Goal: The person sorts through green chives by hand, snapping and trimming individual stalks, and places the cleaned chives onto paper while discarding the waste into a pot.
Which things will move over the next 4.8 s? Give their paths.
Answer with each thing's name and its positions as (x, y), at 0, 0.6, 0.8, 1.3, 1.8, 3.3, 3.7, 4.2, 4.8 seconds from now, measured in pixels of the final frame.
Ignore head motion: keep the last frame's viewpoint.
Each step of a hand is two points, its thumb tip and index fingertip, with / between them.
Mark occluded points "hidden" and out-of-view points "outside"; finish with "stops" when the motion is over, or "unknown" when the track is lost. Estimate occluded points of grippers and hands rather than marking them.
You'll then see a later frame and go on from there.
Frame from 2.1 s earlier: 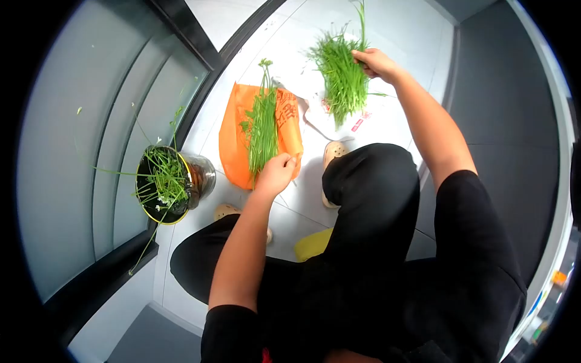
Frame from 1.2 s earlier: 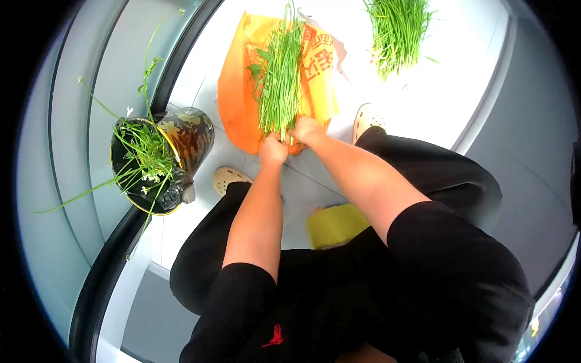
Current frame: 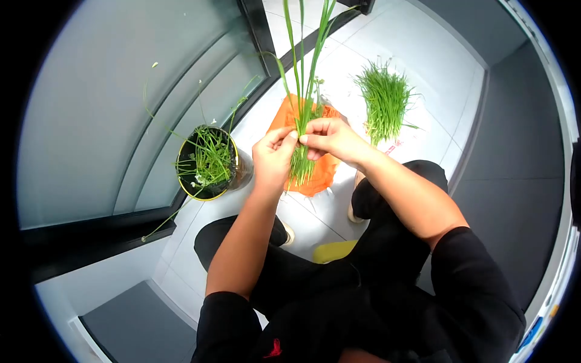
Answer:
black plastic bin liner: (218, 186) (218, 186) (218, 186) (218, 186) (220, 186) (237, 197) (240, 190) (234, 189) (235, 188)
leafy chive stalk with bud: (302, 77) (342, 90) (343, 86) (330, 90) (326, 90) (243, 153) (251, 144) (223, 133) (229, 123)
left hand: (294, 131)/(295, 127) (278, 135)/(286, 131) (267, 138)/(275, 136) (201, 178)/(199, 174) (211, 198)/(213, 186) (222, 218)/(221, 215) (218, 210)/(215, 206) (198, 197)/(191, 198) (196, 199)/(194, 206)
right hand: (303, 136)/(302, 142) (328, 107)/(322, 110) (329, 107)/(325, 110) (320, 108)/(319, 115) (315, 115)/(316, 124) (243, 181)/(247, 183) (249, 169)/(249, 174) (224, 159)/(233, 148) (230, 144)/(234, 142)

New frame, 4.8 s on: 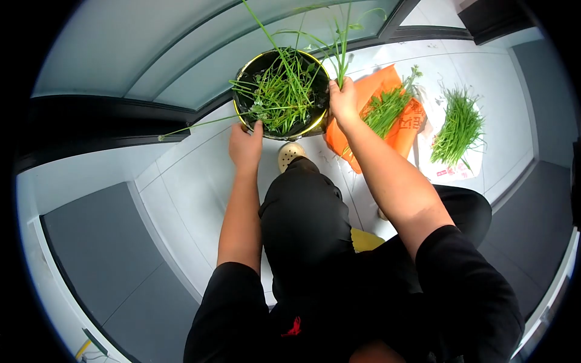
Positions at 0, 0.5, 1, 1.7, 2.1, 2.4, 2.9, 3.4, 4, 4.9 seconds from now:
yellow-rimmed waste pot: (282, 94) (280, 96) (279, 102) (278, 105) (278, 103) (277, 101) (279, 99) (282, 99) (284, 98) (288, 96)
black plastic bin liner: (300, 129) (293, 136) (296, 139) (293, 146) (295, 143) (291, 140) (292, 139) (296, 139) (305, 137) (304, 129)
leafy chive stalk with bud: (341, 59) (362, 59) (345, 72) (344, 75) (343, 77) (340, 70) (331, 82) (335, 84) (358, 96) (354, 62)
left hand: (253, 121)/(243, 127) (227, 126)/(234, 133) (234, 122)/(244, 117) (244, 136)/(255, 129) (251, 132)/(255, 128) (248, 128)/(250, 123) (265, 123)/(255, 116) (269, 126)/(259, 119) (226, 142)/(223, 139) (263, 70)/(262, 70)
right hand: (331, 82)/(334, 82) (348, 74)/(343, 77) (335, 91)/(336, 95) (330, 97)/(332, 101) (331, 96)/(334, 100) (330, 93)/(334, 97) (325, 102)/(327, 108) (328, 104)/(331, 108) (355, 111)/(354, 115) (296, 55)/(300, 52)

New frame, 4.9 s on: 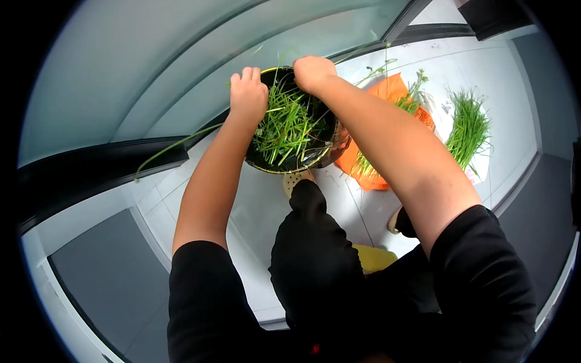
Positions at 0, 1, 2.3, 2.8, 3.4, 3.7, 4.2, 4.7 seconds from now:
yellow-rimmed waste pot: (290, 120) (284, 119) (304, 124) stops
black plastic bin liner: (310, 158) (301, 162) (429, 260) stops
leafy chive stalk with bud: (361, 79) (284, 78) (252, 187) (524, 131) (494, 116) (495, 114) (480, 179) (474, 149)
left hand: (260, 93)/(258, 93) (235, 85)/(237, 95) (225, 139)/(217, 156) (453, 138)/(430, 121) (494, 121)/(501, 122) (485, 112)/(502, 124) (509, 110)/(509, 123) (472, 160)/(457, 156)
right hand: (295, 73)/(300, 69) (303, 64)/(310, 67) (280, 207)/(291, 182) (542, 170)/(536, 155) (494, 165)/(484, 155) (502, 156)/(490, 148) (478, 193)/(459, 196) (471, 171)/(473, 162)

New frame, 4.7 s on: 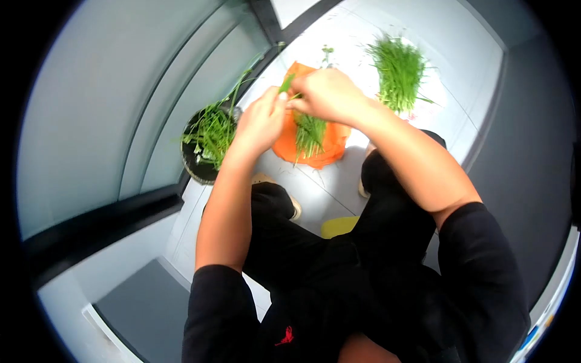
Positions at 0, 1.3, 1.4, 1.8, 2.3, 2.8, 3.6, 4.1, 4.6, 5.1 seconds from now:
leafy chive stalk: hidden hidden (306, 127) (298, 104) (263, 60) (307, 52) (274, 57) (285, 55) (256, 72) (194, 84)
chive flower stem: hidden hidden hidden hidden hidden hidden (341, 37) (338, 41) (318, 52) (367, 32)
left hand: (285, 95)/(283, 100) (236, 116)/(240, 122) (232, 113)/(237, 117) (247, 115)/(246, 114) (273, 76)/(304, 81) (309, 83)/(310, 90) (300, 79)/(294, 70) (308, 83)/(306, 66) (268, 72)/(274, 66) (203, 78)/(210, 70)
right hand: (293, 103)/(301, 93) (316, 141)/(322, 140) (313, 141)/(322, 140) (305, 124)/(307, 128) (292, 112)/(291, 120) (316, 48)/(318, 56) (328, 42)/(339, 57) (342, 29)/(339, 46) (308, 63)/(308, 73) (354, 36)/(349, 40)

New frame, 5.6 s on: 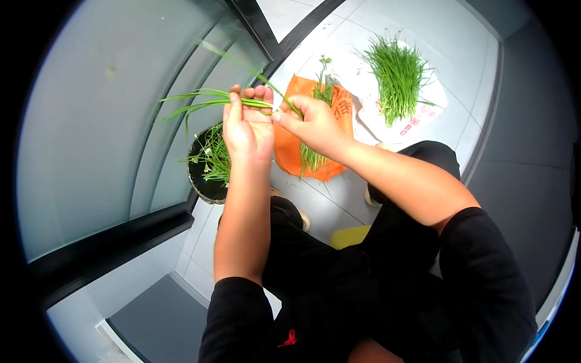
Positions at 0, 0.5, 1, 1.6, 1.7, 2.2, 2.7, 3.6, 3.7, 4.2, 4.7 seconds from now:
leafy chive stalk: (222, 100) (232, 114) (297, 63) (324, 63) (293, 83) (320, 68) (417, 43) hidden hidden hidden hidden
chive flower stem: (263, 80) (248, 60) (384, 29) (355, 33) (320, 43) (418, 38) (477, 77) (231, 83) (207, 83) (269, 108) (294, 98)
left hand: (230, 96)/(238, 88) (197, 105)/(202, 100) (196, 117)/(206, 114) (274, 94)/(296, 91) (287, 86)/(314, 82) (316, 75)/(323, 75) (417, 50)/(417, 55) (252, 83)/(267, 75) (273, 105)/(283, 101) (270, 144)/(280, 143) (278, 144)/(272, 164)
right hand: (277, 116)/(283, 117) (293, 115)/(297, 122) (363, 54)/(357, 64) (342, 57)/(336, 64) (318, 82)/(314, 91) (409, 45)/(398, 46) (495, 46)/(487, 41) (337, 119)/(338, 120) (311, 133)/(310, 131) (301, 133)/(307, 129) (304, 104)/(296, 108)

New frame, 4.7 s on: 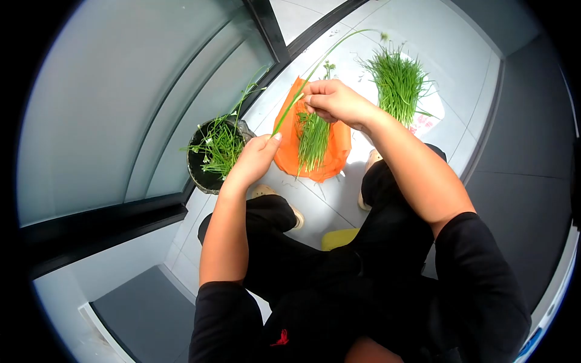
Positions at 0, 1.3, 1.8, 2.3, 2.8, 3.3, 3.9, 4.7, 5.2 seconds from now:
chive flower stem: (298, 93) (270, 97) (264, 127) (187, 132) hidden hidden hidden hidden hidden
small bunch of chives: hidden hidden hidden hidden hidden hidden (309, 126) (286, 93) (282, 81)
left hand: (279, 135)/(272, 154) (268, 128)/(276, 136) (254, 121)/(264, 123) (195, 132)/(195, 134) (227, 125)/(218, 143) (208, 122)/(211, 121) (258, 127)/(256, 127) (287, 114)/(293, 112) (209, 109)/(216, 103)
right hand: (307, 99)/(299, 102) (264, 108)/(262, 115) (266, 132)/(272, 134) (278, 103)/(278, 103) (315, 157)/(320, 162) (297, 167)/(309, 171) (317, 133)/(315, 137) (305, 117)/(307, 124) (293, 107)/(297, 114)

